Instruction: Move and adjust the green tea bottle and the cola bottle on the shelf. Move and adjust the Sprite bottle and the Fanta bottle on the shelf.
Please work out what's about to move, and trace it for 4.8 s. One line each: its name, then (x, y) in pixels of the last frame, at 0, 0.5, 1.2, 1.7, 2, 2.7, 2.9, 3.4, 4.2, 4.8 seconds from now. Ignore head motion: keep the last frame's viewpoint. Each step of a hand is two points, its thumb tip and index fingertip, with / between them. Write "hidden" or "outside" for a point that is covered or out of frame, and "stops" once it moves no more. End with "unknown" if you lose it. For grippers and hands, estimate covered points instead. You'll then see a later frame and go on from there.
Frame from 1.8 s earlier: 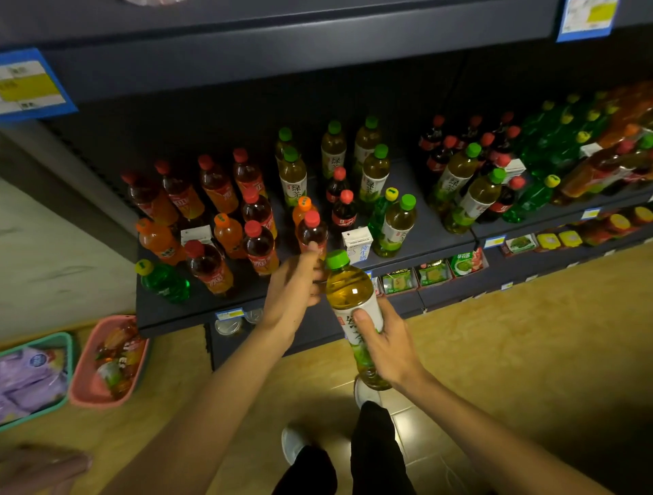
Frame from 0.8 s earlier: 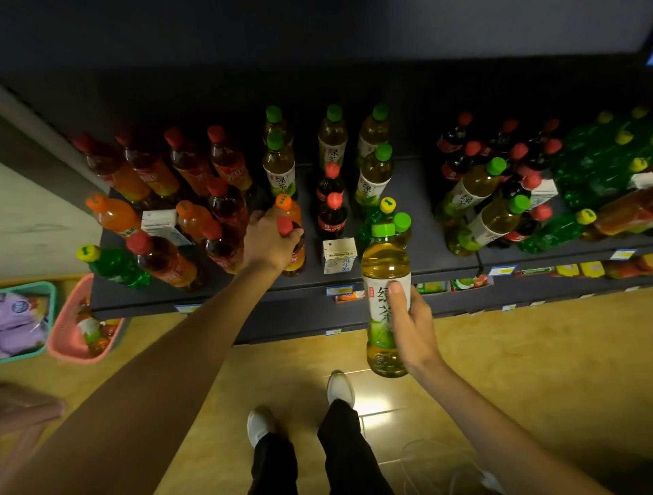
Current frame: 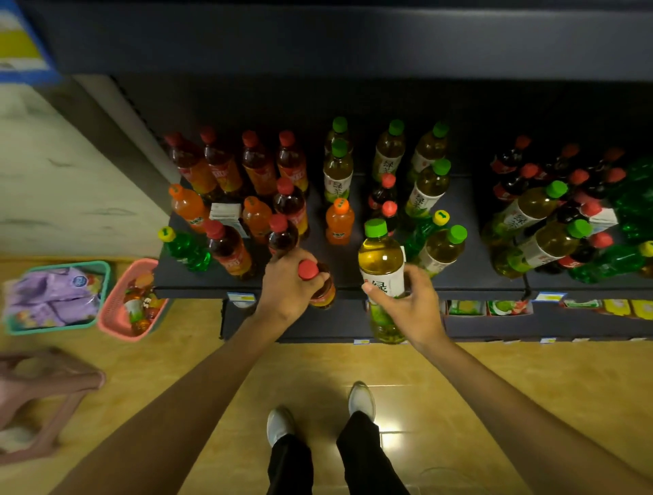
green tea bottle with green cap: (383, 281) (349, 249) stops
iced tea bottle with red cap: (318, 286) (277, 322) (276, 326) (203, 331) (112, 324) (90, 305) (83, 300) (139, 268) (178, 247) (175, 241)
green Sprite bottle with yellow cap: (186, 249) (186, 249) (186, 249) (186, 249) (186, 249) (173, 251) (147, 262) (196, 292) (209, 301) (306, 320)
left hand: (324, 275)/(315, 265) (279, 316)/(270, 304) (273, 316)/(266, 302) (190, 308)/(178, 303) (83, 303)/(85, 300) (48, 277)/(39, 278) (46, 263)/(38, 265) (111, 229)/(107, 227) (173, 218)/(163, 203) (225, 253)/(223, 255)
right hand: (364, 286)/(383, 273) (338, 265)/(354, 237) (350, 272)/(372, 238) (255, 304)/(259, 297) (166, 290)/(178, 274) (150, 254)/(177, 237) (120, 255)/(145, 246) (197, 254)/(195, 258) (210, 267)/(214, 272) (318, 280)/(318, 280)

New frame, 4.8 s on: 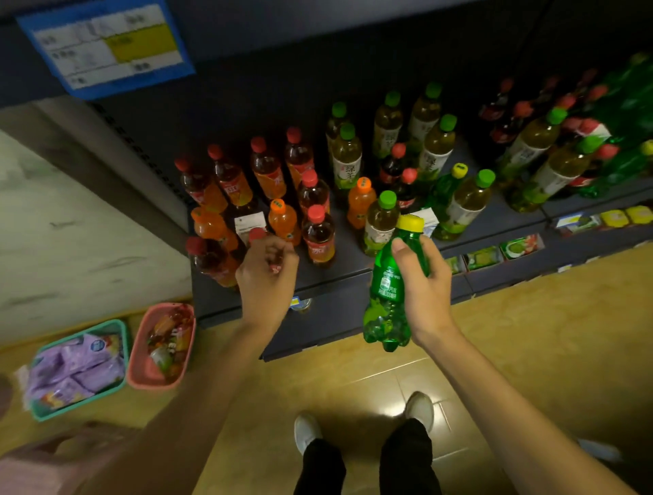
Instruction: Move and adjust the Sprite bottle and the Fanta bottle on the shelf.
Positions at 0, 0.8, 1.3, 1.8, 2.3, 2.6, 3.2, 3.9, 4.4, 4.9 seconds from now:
green Sprite bottle with yellow cap: (393, 285) (405, 273) (273, 269) (271, 257) (278, 257) (244, 254) (420, 279) outside outside outside
orange soda bottle: (213, 228) (213, 228) (213, 228) (213, 228) (191, 224) (111, 213) (333, 277) outside outside outside
left hand: (288, 249)/(290, 249) (273, 259)/(275, 259) (145, 241)/(143, 237) (202, 222)/(193, 208) (185, 217)/(172, 214) (87, 189)/(77, 183) (347, 207)/(356, 220) outside outside outside
right hand: (395, 244)/(397, 242) (399, 227)/(388, 229) (262, 220)/(262, 226) (261, 213)/(263, 223) (268, 210)/(273, 225) (233, 202)/(232, 215) (432, 216)/(423, 218) outside outside outside

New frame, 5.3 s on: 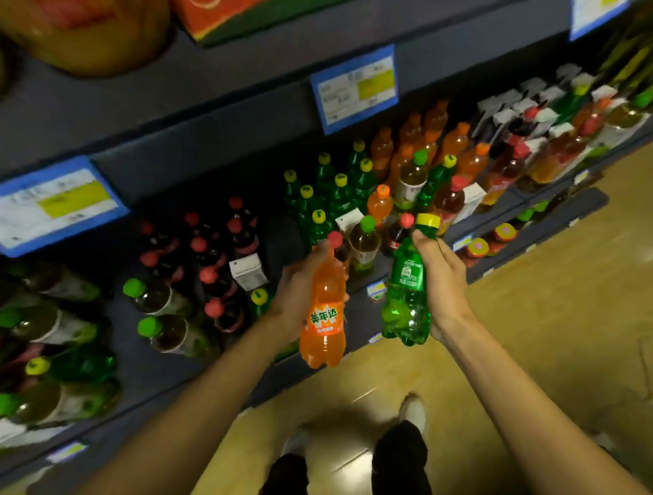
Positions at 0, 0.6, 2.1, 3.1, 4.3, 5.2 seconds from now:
green Sprite bottle with yellow cap: (410, 283) (491, 245) (569, 226) (561, 192) (578, 181) (585, 143)
orange soda bottle: (325, 310) (392, 309) (476, 295) (466, 267) (469, 252) (426, 183)
left hand: (333, 245)/(343, 266) (357, 251)/(371, 265) (429, 265)/(430, 261) (437, 239)/(411, 239) (440, 224)/(414, 218) (395, 164)/(398, 176)
right hand: (410, 234)/(405, 246) (426, 216)/(425, 220) (492, 196)/(459, 216) (493, 172)/(467, 195) (502, 170)/(482, 195) (528, 140)/(486, 171)

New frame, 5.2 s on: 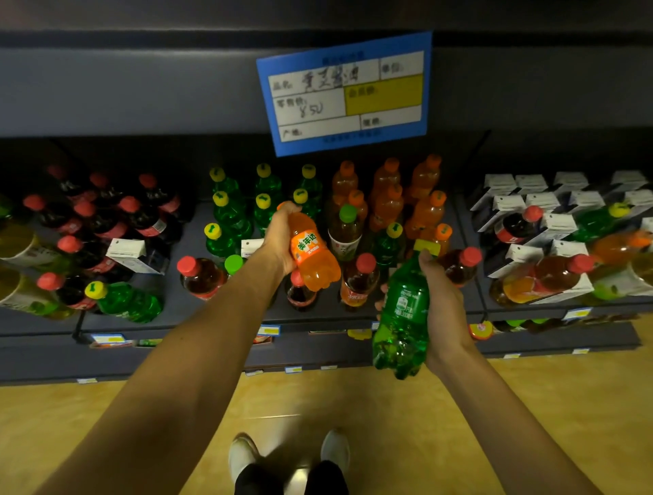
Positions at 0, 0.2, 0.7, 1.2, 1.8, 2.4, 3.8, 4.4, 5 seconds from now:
green Sprite bottle with yellow cap: (406, 311) (410, 314) (404, 309) (355, 261) (303, 238) (291, 244) (299, 246) stops
orange soda bottle: (309, 248) (308, 244) (269, 253) (148, 356) (161, 454) (169, 433) (265, 415) (249, 454) (350, 463)
orange soda bottle: hidden hidden (299, 238) (229, 299) (218, 372) (220, 357) (312, 342) (316, 368) (401, 368)
green Sprite bottle with yellow cap: (387, 245) (387, 245) (387, 245) (387, 245) (387, 245) (387, 245) (387, 245) (409, 237) (495, 299)
left hand: (305, 209)/(311, 223) (297, 206)/(307, 221) (262, 197)/(276, 201) (126, 268)/(183, 259) (155, 378)/(202, 346) (167, 360)/(205, 340) (274, 338)/(297, 326) (267, 368)/(295, 350) (386, 390)/(387, 357)
right hand: (414, 256)/(390, 266) (420, 258)/(395, 268) (416, 246)/(391, 249) (350, 194)/(349, 198) (282, 206)/(309, 193) (286, 239)/(293, 225) (385, 245)/(396, 223) (413, 215)/(431, 221) (546, 220)/(502, 248)

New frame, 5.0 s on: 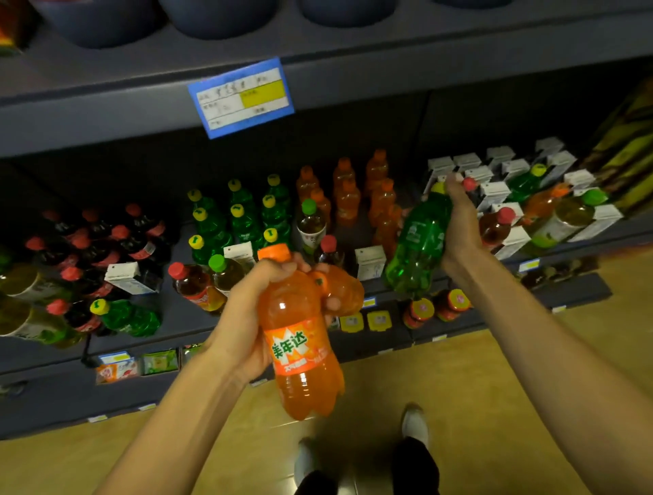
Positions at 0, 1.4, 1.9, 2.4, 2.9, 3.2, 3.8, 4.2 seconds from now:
orange soda bottle: (295, 337) (392, 215) (367, 203) (367, 211) (362, 212) (356, 214) (355, 339) (277, 381)
orange soda bottle: (338, 289) (391, 215) hidden hidden hidden (354, 222) stops
green Sprite bottle with yellow cap: (419, 243) (519, 221) (519, 222) (503, 221) (497, 230) (503, 233) (460, 259) (374, 299)
left hand: (308, 281)/(316, 271) (374, 175)/(394, 177) (361, 165)/(357, 178) (365, 180)/(357, 192) (362, 178)/(354, 190) (361, 173)/(348, 183) (357, 291)/(357, 296) (279, 329)/(283, 333)
right hand: (444, 176)/(419, 204) (487, 166)/(481, 202) (496, 165)/(490, 198) (487, 167)/(478, 199) (479, 175)/(470, 207) (483, 174)/(476, 207) (424, 190)/(424, 221) (339, 229)/(347, 257)

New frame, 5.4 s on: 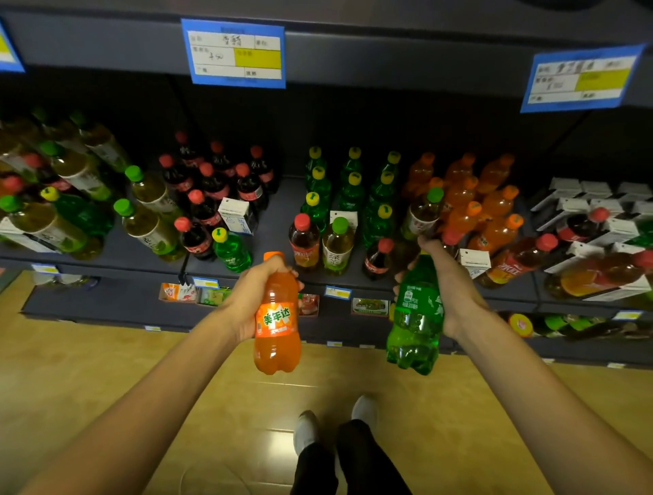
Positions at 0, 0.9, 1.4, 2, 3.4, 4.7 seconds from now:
orange soda bottle: (276, 316) (375, 282) (382, 275) (342, 327) (307, 350) (65, 352)
green Sprite bottle with yellow cap: (417, 311) (467, 323) (483, 319) (416, 259) (380, 256) (380, 256)
small cola bottle with red cap: (379, 258) (379, 258) (371, 273) (361, 294) (339, 306) (217, 310)
left hand: (292, 272)/(299, 276) (392, 245)/(391, 253) (397, 239)/(397, 247) (364, 285)/(368, 291) (324, 301)/(340, 308) (86, 300)/(120, 301)
right hand: (414, 238)/(407, 266) (465, 255)/(462, 278) (481, 255)/(477, 273) (409, 237)/(427, 245) (354, 324)/(358, 285) (155, 309)/(182, 290)

